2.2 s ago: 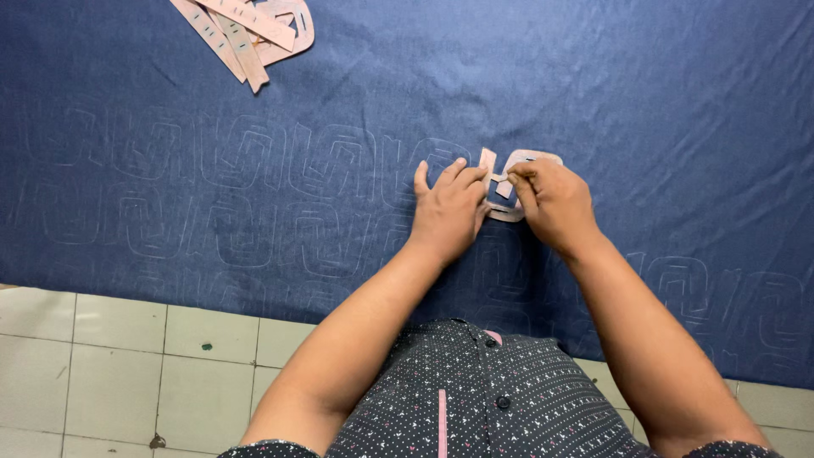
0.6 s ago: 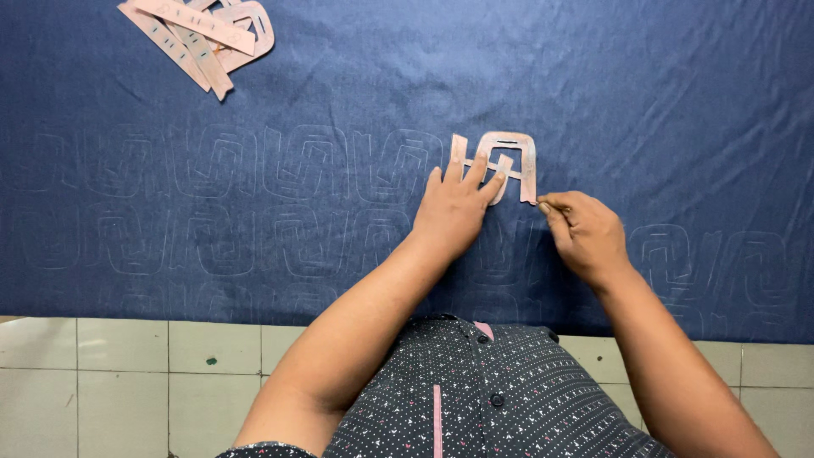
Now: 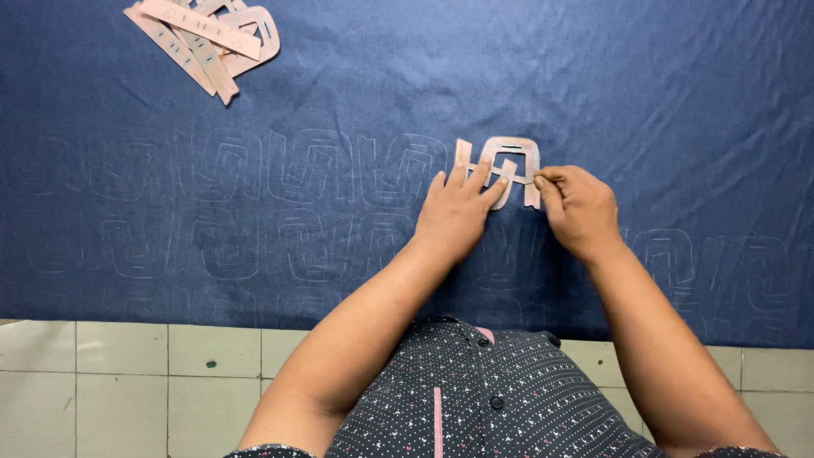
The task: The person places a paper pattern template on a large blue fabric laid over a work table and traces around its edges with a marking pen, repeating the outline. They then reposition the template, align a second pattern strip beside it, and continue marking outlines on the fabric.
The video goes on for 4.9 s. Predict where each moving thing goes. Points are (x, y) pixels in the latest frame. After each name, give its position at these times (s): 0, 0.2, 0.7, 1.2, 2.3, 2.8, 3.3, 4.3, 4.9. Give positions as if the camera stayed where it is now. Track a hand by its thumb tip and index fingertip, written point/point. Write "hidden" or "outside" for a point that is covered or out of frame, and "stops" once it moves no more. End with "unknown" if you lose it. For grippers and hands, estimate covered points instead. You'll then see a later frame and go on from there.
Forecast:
pink interlocking-loop paper template: (499, 172) (502, 172) (497, 174) (497, 173) (498, 173) (498, 174) (501, 175) (599, 178) (559, 182)
small yellowish marking pen: (544, 178) (551, 173) (510, 154) (509, 177) (494, 186) (497, 206) (541, 151) (645, 205) (607, 200)
left hand: (482, 203)/(504, 178) (484, 200)/(500, 178) (477, 201)/(486, 183) (478, 207)/(484, 162) (474, 208)/(483, 162) (475, 206)/(483, 162) (476, 199)/(488, 182) (453, 198)/(448, 167) (444, 200)/(440, 168)
right hand: (542, 181)/(542, 175) (547, 172)/(548, 168) (508, 156)/(510, 151) (510, 181)/(510, 175) (493, 193)/(492, 187) (492, 211)/(492, 205) (530, 147)/(527, 144) (615, 200)/(615, 208) (581, 218)/(603, 185)

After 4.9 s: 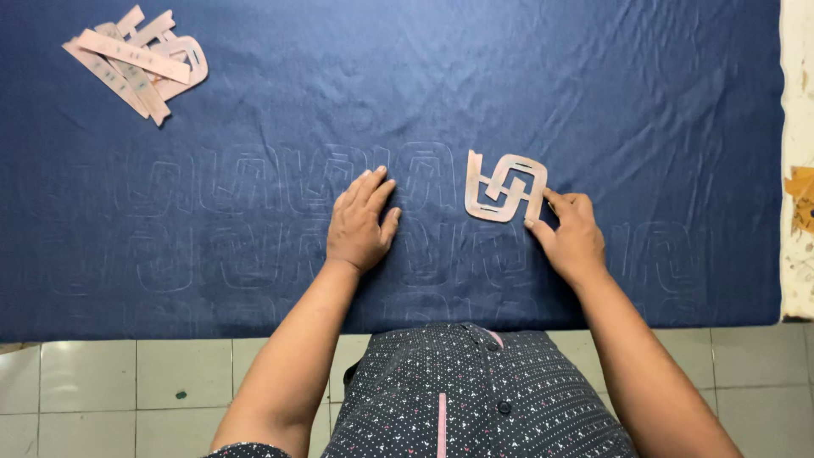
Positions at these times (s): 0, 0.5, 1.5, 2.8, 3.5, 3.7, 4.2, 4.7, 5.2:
pink interlocking-loop paper template: (506, 190) (499, 185) (489, 185) (491, 188) (491, 188) (494, 187) (511, 160) (487, 187) (489, 183)
small yellowish marking pen: (551, 204) (548, 198) hidden hidden hidden (527, 166) (495, 156) (464, 148) (483, 149)
left hand: (396, 211)/(390, 182) (467, 218)/(455, 190) (454, 221)/(449, 199) (456, 219)/(452, 202) (456, 220)/(458, 200) (467, 229)/(464, 219) (485, 229)/(473, 217) (477, 219)/(475, 223) (464, 211)/(467, 196)
right hand: (529, 222)/(547, 190) (527, 216)/(541, 183) (530, 195)/(531, 159) (532, 198)/(533, 162) (532, 199)/(534, 162) (523, 165)/(522, 162) (461, 192)/(464, 192) (463, 146)/(466, 144) (480, 148)/(485, 147)

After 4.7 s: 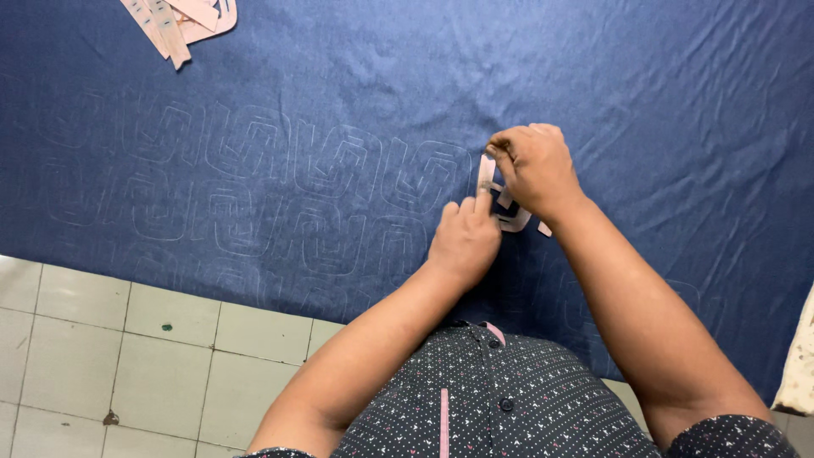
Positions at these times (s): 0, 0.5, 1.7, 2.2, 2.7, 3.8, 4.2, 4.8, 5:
small yellowish marking pen: (491, 151) (511, 157) (546, 194) (552, 186) (544, 211) (519, 242) (485, 224) (521, 193) (518, 192)
left hand: (487, 227)/(484, 229) (476, 215)/(482, 201) (478, 218)/(497, 197) (476, 219)/(496, 198) (472, 220)/(492, 200) (475, 221)/(481, 201) (479, 233)/(477, 206) (482, 220)/(478, 202) (484, 220)/(481, 198)
right hand: (490, 149)/(493, 148) (507, 156)/(513, 155) (538, 195)/(540, 195) (543, 188)/(547, 186) (543, 214)/(546, 212) (517, 244)/(521, 238) (487, 227)/(487, 220) (513, 196)/(514, 193) (511, 195)/(513, 192)

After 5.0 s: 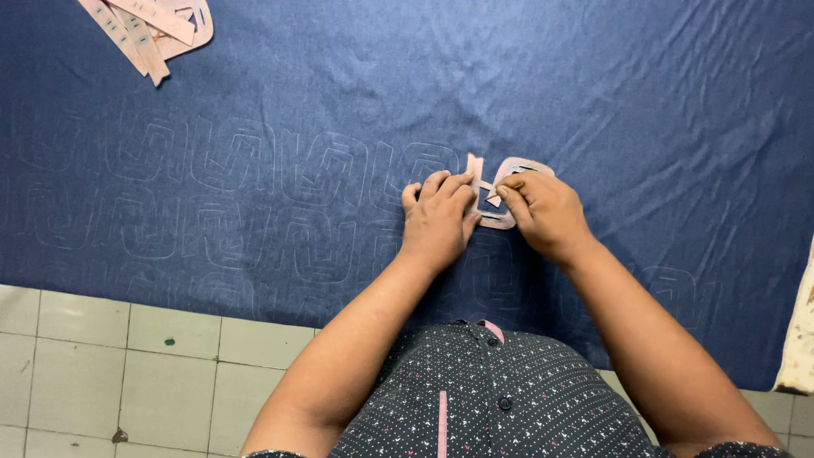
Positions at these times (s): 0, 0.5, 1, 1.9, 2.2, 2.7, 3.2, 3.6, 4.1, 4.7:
small yellowish marking pen: (509, 187) (517, 164) (546, 164) (552, 234) (547, 223) (557, 188) (511, 193) (530, 202) (509, 212) (492, 224)
left hand: (477, 216)/(473, 194) (490, 216)/(492, 194) (502, 229)/(525, 205) (490, 227)/(504, 200) (487, 224)/(503, 201) (482, 218)/(497, 198) (480, 220)/(492, 208) (479, 222)/(485, 195) (476, 224)/(480, 180) (475, 223)/(484, 184)
right hand: (502, 190)/(504, 186) (511, 169)/(513, 165) (540, 164)/(545, 161) (549, 237)/(549, 230) (541, 225)/(543, 221) (552, 188)/(556, 186) (511, 195)/(514, 194) (522, 201)/(519, 195) (506, 215)/(505, 210) (496, 232)/(495, 223)

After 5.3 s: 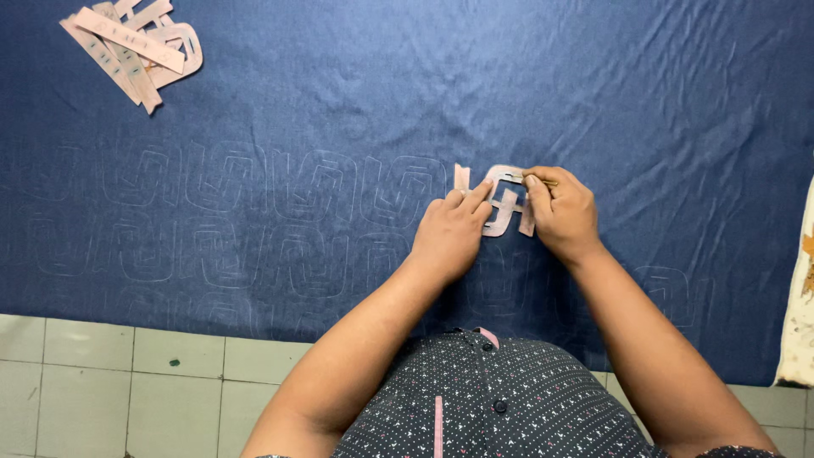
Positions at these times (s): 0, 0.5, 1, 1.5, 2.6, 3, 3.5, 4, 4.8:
pink interlocking-loop paper template: (497, 202) (496, 201) (587, 230) (600, 216) (600, 216) (575, 213) stops
small yellowish marking pen: (533, 177) (530, 165) (622, 247) (671, 244) (629, 238) hidden hidden hidden hidden
left hand: (477, 223)/(484, 209) (471, 220)/(485, 194) (453, 259)/(457, 230) (442, 256)/(438, 213) (467, 251)/(457, 217) (511, 242)/(506, 209) (508, 231)/(504, 207) stops
right hand: (533, 177)/(528, 173) (531, 172)/(522, 152) (596, 245)/(592, 252) (654, 243)/(672, 235) (619, 247)/(629, 230) (585, 251)/(596, 221) stops

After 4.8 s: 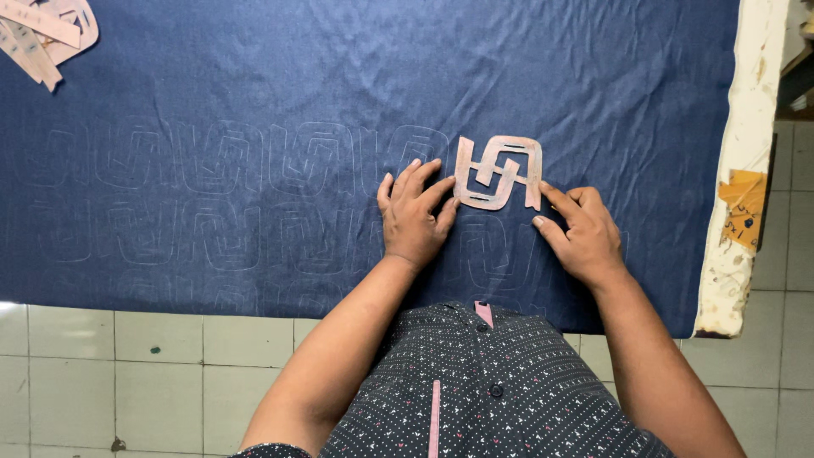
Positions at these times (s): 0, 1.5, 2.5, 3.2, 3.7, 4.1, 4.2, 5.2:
pink interlocking-loop paper template: (497, 172) (500, 172) (522, 150) (489, 171) (489, 172) (499, 172) stops
small yellowish marking pen: hidden hidden hidden (488, 135) (499, 163) (520, 189) (524, 184) (541, 164)
left hand: (456, 202)/(452, 181) (460, 199)/(454, 180) (487, 221)/(479, 217) (468, 196)/(472, 186) (469, 196)/(471, 183) (467, 192)/(479, 175) (468, 192)/(483, 176) (469, 192)/(486, 174)
right hand: (537, 223)/(544, 187) (540, 226)/(546, 188) (462, 182)/(465, 178) (484, 136)/(487, 132) (496, 167)/(497, 161) (506, 194)/(510, 191) (513, 190)/(517, 188) (530, 166)/(532, 164)

